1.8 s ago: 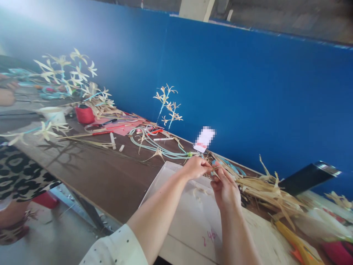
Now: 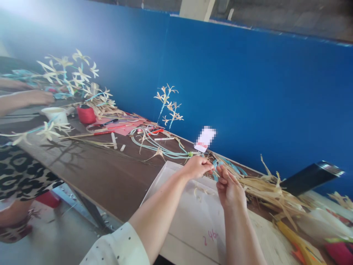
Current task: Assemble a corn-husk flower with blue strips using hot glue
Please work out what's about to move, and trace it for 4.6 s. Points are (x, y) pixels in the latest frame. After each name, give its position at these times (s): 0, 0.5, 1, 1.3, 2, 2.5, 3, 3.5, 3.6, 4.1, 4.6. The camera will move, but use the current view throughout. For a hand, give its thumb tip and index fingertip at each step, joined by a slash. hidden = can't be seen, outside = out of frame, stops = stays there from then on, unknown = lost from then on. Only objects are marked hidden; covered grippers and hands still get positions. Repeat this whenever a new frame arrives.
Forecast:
thin flower stem with blue strip: (215, 171) (216, 171) (217, 172) (217, 173) (216, 172) (216, 171) (217, 172) (217, 171) (212, 170) (204, 163) (204, 165)
left hand: (215, 166)/(214, 170) (215, 168)/(214, 172) (218, 174)/(216, 178) (218, 176)/(216, 179) (219, 172)/(215, 177) (219, 172)/(215, 178) (218, 173)/(216, 180) (216, 173)/(214, 177) (209, 167)/(209, 171) (203, 162)/(204, 165) (203, 162)/(204, 166)
right hand: (223, 169)/(222, 166) (228, 168)/(235, 166) (223, 167)/(220, 165) (222, 168)/(222, 169) (220, 170)/(221, 164) (220, 169)/(221, 165) (222, 169)/(222, 165) (227, 164)/(227, 161) (229, 156)/(230, 151) (207, 148)/(201, 148) (209, 145)/(204, 144)

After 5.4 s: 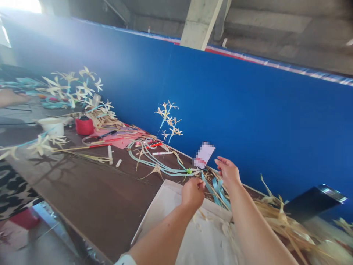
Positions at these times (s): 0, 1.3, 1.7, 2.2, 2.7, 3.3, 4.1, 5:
thin flower stem with blue strip: (204, 184) (210, 187) (213, 191) (219, 196) (220, 196) (217, 193) (219, 196) (221, 195)
left hand: (203, 184)/(204, 186) (208, 186)/(207, 189) (211, 188)/(210, 191) (216, 194)/(215, 196) (221, 198)/(220, 197) (220, 193)/(216, 196) (221, 197)/(217, 201) (224, 198)/(220, 199)
right hand: (216, 160)/(217, 158) (221, 192)/(218, 188) (221, 192)/(218, 187) (226, 191)/(222, 186) (226, 192)/(222, 189) (223, 192)/(219, 186) (225, 192)/(221, 190) (225, 192)/(223, 193)

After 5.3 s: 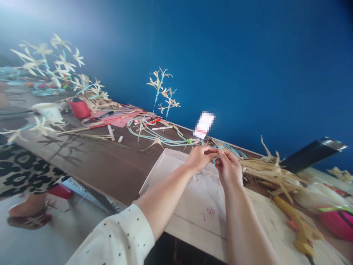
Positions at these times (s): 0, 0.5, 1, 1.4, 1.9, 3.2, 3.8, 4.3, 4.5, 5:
small corn-husk petal: hidden (224, 184) (224, 184) (226, 183) (225, 168) (226, 149) (223, 148) (221, 147) stops
left hand: (218, 154)/(218, 153) (213, 151)/(213, 153) (212, 151)/(211, 153) (212, 151)/(212, 153) (211, 150)/(211, 152) (222, 152)/(217, 153) (218, 152)/(218, 152) (213, 148)/(211, 149) (213, 146)/(211, 148) (218, 149)/(215, 152)
right hand: (220, 150)/(218, 150) (241, 146)/(240, 145) (231, 180)/(230, 181) (229, 183)/(224, 181) (228, 165)/(228, 165) (226, 149)/(228, 149) (224, 152)/(223, 150) (224, 151)/(225, 146) (224, 150)/(224, 146) (221, 151)/(217, 148)

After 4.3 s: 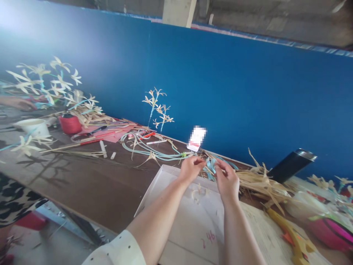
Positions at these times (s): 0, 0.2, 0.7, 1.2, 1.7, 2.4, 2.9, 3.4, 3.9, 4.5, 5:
thin flower stem with blue strip: (207, 163) (206, 162) (209, 168) (209, 169) (211, 168) (211, 169) stops
left hand: (207, 163)/(205, 164) (207, 161)/(205, 163) (211, 164)/(208, 167) (211, 164)/(208, 167) (213, 167)/(209, 168) (212, 168)/(209, 170) (212, 169)/(210, 168) (211, 169)/(210, 168) (213, 168)/(210, 169) stops
right hand: (217, 165)/(217, 160) (216, 165)/(217, 160) (214, 166)/(210, 163) (214, 167)/(214, 167) (218, 165)/(218, 164) (217, 166)/(217, 163) (216, 165)/(216, 163) (215, 165)/(216, 163) (214, 165)/(214, 162) stops

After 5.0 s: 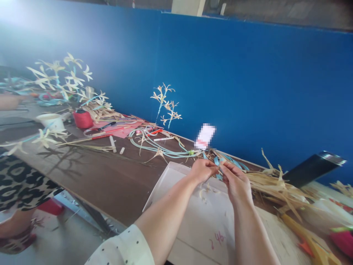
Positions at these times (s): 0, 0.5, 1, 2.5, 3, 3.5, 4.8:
yellow hot glue gun: (306, 239) (306, 239) (306, 239) (306, 239) (306, 239) hidden (308, 219)
right hand: (222, 165)/(222, 162) (226, 164)/(225, 162) (227, 164)/(225, 164) (262, 167)/(259, 167) unknown

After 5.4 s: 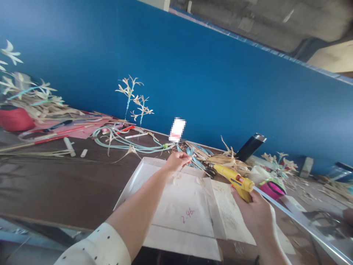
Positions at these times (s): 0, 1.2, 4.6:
yellow hot glue gun: (236, 179) (230, 149) hidden
left hand: (192, 158)/(190, 160) (192, 157)/(190, 159) (201, 157)/(201, 142)
right hand: (234, 188)/(237, 190) (226, 161)/(229, 163) unknown

